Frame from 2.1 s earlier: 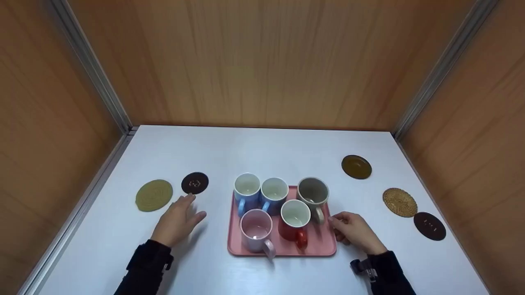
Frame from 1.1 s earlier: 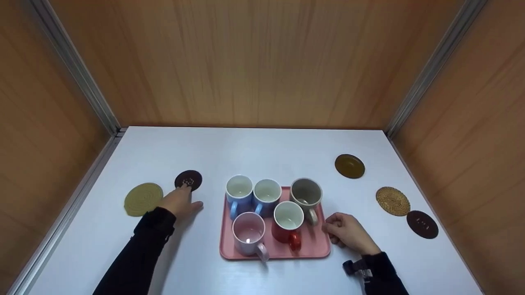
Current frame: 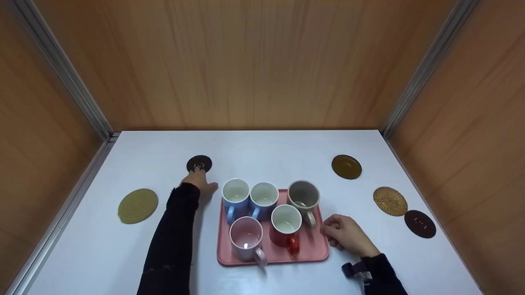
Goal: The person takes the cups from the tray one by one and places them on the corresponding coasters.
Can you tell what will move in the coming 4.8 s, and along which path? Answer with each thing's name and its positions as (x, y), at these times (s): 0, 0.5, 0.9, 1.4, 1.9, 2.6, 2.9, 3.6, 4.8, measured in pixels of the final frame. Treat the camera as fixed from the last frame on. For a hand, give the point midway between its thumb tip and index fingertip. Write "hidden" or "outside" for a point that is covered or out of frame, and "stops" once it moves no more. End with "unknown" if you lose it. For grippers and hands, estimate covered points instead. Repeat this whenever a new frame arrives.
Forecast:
left hand: (204, 177) (205, 178) (205, 179) (204, 199) (203, 212) (198, 214) stops

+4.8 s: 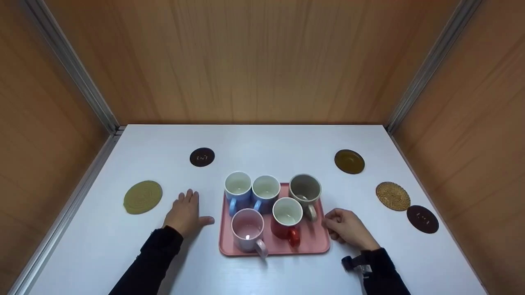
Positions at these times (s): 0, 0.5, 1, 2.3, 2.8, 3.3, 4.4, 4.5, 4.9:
olive green coaster: (143, 197) (143, 197) (143, 197) (143, 197) (143, 197) (143, 196) (148, 197) (148, 196) (155, 196)
left hand: (201, 207) (201, 206) (203, 207) (204, 170) (202, 168) (148, 210) (158, 216) stops

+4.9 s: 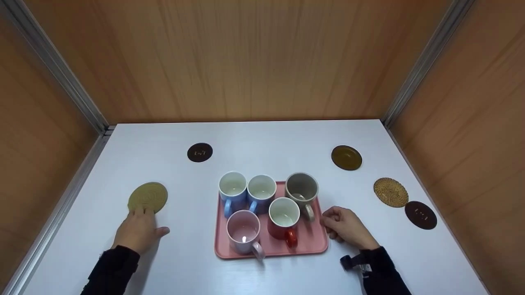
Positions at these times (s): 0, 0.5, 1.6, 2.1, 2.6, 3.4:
olive green coaster: (148, 198) (155, 198) (193, 186) (203, 179) (214, 166) (239, 151)
left hand: (155, 221) (160, 222) (190, 207) (199, 199) (202, 178) (227, 157)

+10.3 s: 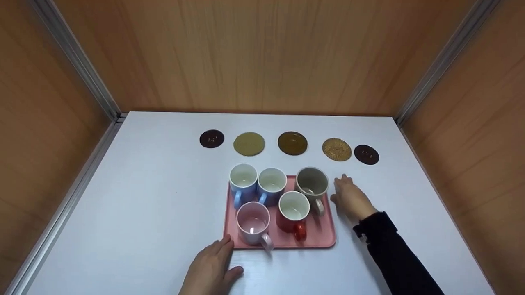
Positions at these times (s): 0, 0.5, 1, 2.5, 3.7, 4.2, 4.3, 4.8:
light blue mug: (244, 182) (244, 182) (244, 182) (221, 136) (211, 132) stops
right hand: (332, 187) (319, 197) (323, 202) stops

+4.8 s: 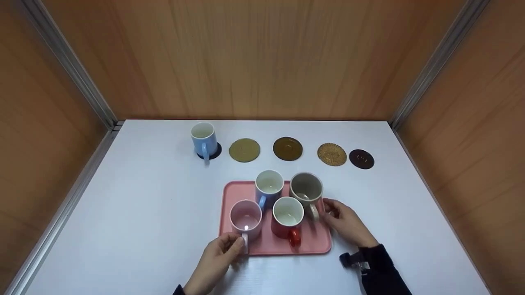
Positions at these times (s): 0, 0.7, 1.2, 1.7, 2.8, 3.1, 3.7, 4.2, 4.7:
pink mug: (246, 220) (246, 220) (246, 220) (246, 221) (245, 222) (244, 222) (244, 222) (228, 208) (219, 146)
left hand: (242, 240) (250, 249) (249, 248) (245, 247) (238, 246) (236, 247) (235, 246) (219, 232) (213, 164)

